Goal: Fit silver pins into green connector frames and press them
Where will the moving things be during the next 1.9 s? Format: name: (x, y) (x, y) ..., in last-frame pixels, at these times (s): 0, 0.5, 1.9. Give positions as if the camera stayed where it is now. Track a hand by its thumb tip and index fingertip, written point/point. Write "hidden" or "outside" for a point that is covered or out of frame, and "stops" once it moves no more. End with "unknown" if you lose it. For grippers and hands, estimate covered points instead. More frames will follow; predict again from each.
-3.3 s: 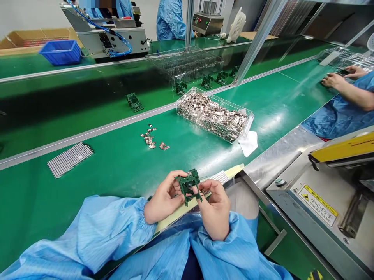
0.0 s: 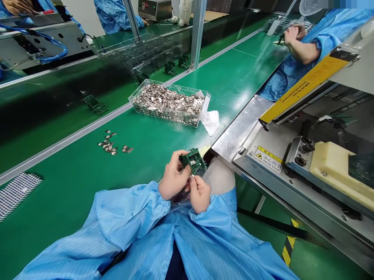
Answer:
green connector frame: (193, 162) (192, 161) (186, 169)
left hand: (190, 166)/(187, 154) (193, 163)/(186, 153) (185, 170)/(183, 161)
right hand: (191, 176)/(187, 187) (187, 178)/(186, 190) (198, 175)/(196, 176)

